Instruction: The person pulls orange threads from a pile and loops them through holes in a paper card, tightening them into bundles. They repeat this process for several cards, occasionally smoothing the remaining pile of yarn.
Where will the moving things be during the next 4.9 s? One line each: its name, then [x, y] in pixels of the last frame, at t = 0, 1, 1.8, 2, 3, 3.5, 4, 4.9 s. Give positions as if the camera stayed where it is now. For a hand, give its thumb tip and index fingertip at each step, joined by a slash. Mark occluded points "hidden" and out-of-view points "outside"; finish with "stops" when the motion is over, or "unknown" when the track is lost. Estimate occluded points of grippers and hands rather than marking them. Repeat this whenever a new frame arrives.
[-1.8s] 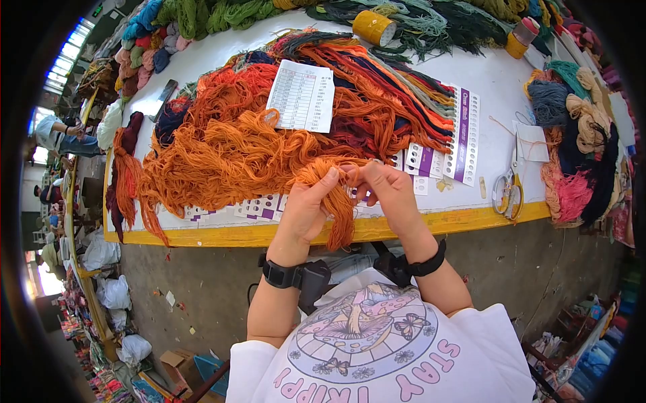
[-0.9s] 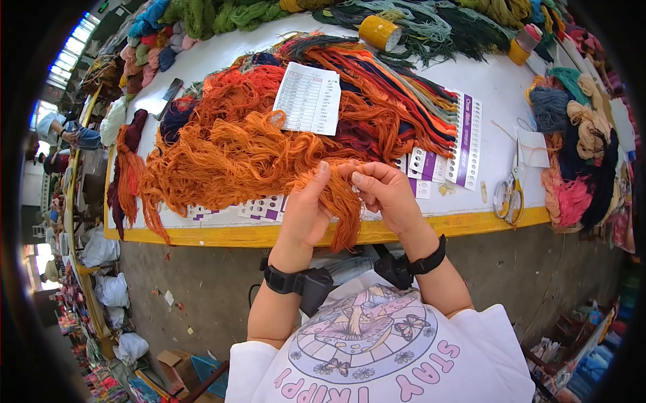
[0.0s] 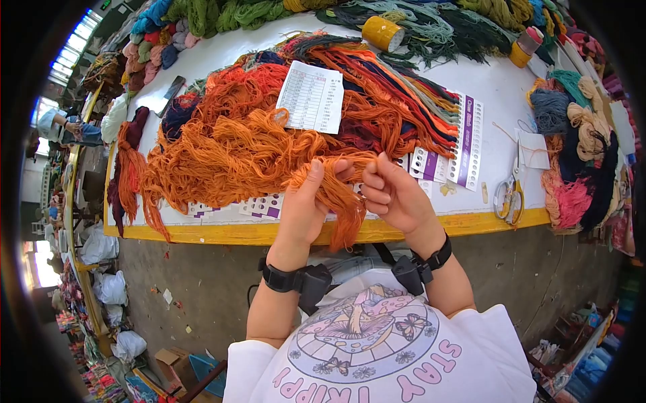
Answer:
left hand: [322, 163]/[339, 159] [339, 168]/[345, 162] [323, 163]/[342, 161] [338, 170]/[351, 165] [324, 165]/[344, 164] [338, 173]/[347, 167] [344, 175]/[348, 170] [346, 184]/[348, 175]
right hand: [379, 163]/[366, 168] [365, 171]/[357, 179] [351, 179]/[345, 174] [354, 178]/[345, 173] [373, 168]/[357, 168] [353, 187]/[349, 182] [363, 179]/[352, 176] [356, 189]/[360, 188]

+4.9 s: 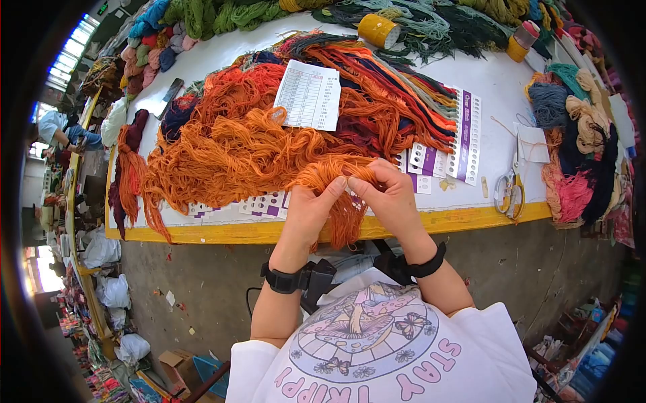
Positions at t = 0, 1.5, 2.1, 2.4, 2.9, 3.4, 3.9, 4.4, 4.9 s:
left hand: [343, 180]/[346, 171] [328, 171]/[339, 165] [329, 171]/[338, 170] [330, 170]/[340, 168] [331, 174]/[337, 170] [325, 172]/[335, 173] [329, 173]/[335, 169] [327, 174]/[332, 168] [331, 174]/[334, 163]
right hand: [353, 185]/[358, 183] [347, 185]/[342, 176] [359, 176]/[354, 177] [359, 174]/[349, 170] [356, 176]/[348, 173] [356, 176]/[347, 174] [351, 182]/[344, 178] stops

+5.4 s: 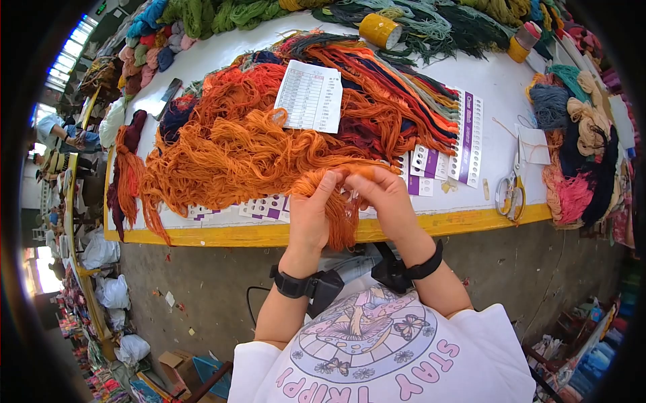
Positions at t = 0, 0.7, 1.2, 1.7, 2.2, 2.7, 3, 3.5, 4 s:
left hand: [329, 175]/[335, 170] [323, 170]/[343, 166] [325, 170]/[339, 165] [335, 173]/[345, 166] [310, 168]/[338, 169] [325, 171]/[341, 165] stops

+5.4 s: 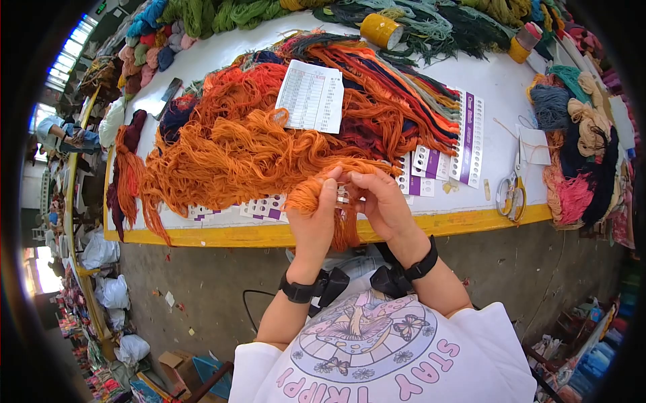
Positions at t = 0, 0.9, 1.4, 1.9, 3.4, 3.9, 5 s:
orange thread bundle: [308, 195] [231, 283] [271, 249] [397, 160] [388, 157] [385, 158] [362, 153]
orange thread bundle: hidden [505, 159] [508, 138] [484, 153] [479, 153] [477, 154] [469, 154]
left hand: [328, 180]/[336, 169] [171, 309]/[173, 311] [306, 229]/[320, 237] [427, 165]/[426, 163] [412, 158]/[412, 161] [412, 159]/[411, 157] [388, 153]/[388, 158]
right hand: [358, 172]/[353, 172] [615, 111]/[614, 109] [480, 122]/[470, 125] [443, 161]/[431, 162] [425, 156]/[424, 153] [421, 157]/[421, 154] [425, 149]/[418, 153]

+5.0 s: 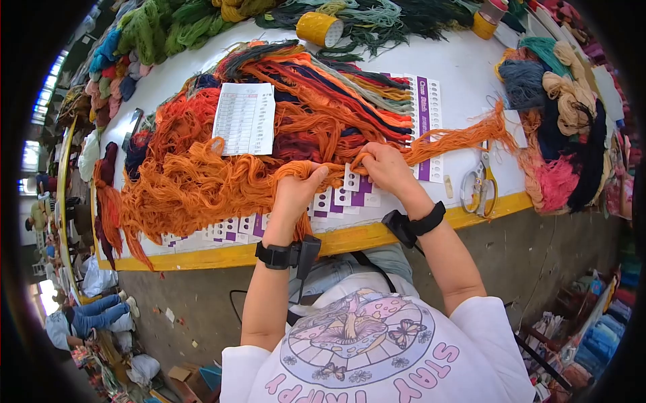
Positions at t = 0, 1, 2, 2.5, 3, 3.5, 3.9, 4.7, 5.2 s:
orange thread bundle: [296, 170] [307, 165] [255, 187] [301, 175] [264, 179] [172, 291] [218, 270] [231, 239] [234, 239]
orange thread bundle: [424, 149] [357, 161] [319, 176] [338, 168] [314, 176] [300, 177] stops
yellow-handled scissors: [480, 181] [480, 181] [480, 181] [480, 181] [480, 181] [459, 171] [478, 150] [449, 176] [449, 176]
left hand: [323, 167]/[325, 170] [322, 155]/[334, 146] [279, 173]/[271, 159] [331, 171]/[333, 167] [292, 172]/[295, 169] [137, 293]/[140, 284] [207, 262]/[210, 245] [209, 215]/[242, 208] [222, 215]/[244, 207]
right hand: [368, 154]/[362, 158] [366, 161]/[364, 157] [355, 162]/[356, 152] [359, 169]/[359, 162] [351, 173]/[353, 155] [467, 189]/[477, 174] [455, 170]/[466, 157] [255, 219]/[253, 216] [249, 223]/[247, 219]

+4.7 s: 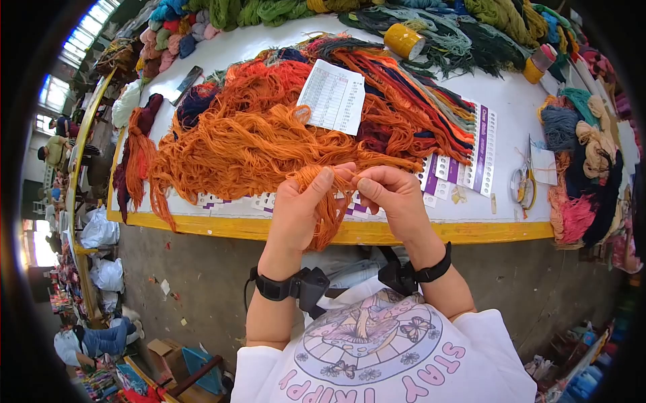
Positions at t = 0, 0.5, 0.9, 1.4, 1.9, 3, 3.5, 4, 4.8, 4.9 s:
orange thread bundle: [328, 196] [330, 198] [329, 194] [330, 195] [334, 194] [338, 198] [343, 195] stops
left hand: [317, 164]/[345, 169] [330, 168]/[348, 169] [315, 159]/[345, 166] [324, 164]/[345, 166] [329, 166]/[350, 167] [338, 170]/[349, 168] [340, 166]/[353, 162] [331, 162]/[352, 162] stops
right hand: [362, 181]/[355, 180] [353, 184]/[348, 181] [355, 181]/[352, 179] [353, 182]/[350, 180] [360, 175]/[349, 175] [360, 181]/[357, 182] [360, 180]/[356, 182] [361, 177]/[356, 176] [372, 173]/[360, 171] [370, 175]/[357, 171]

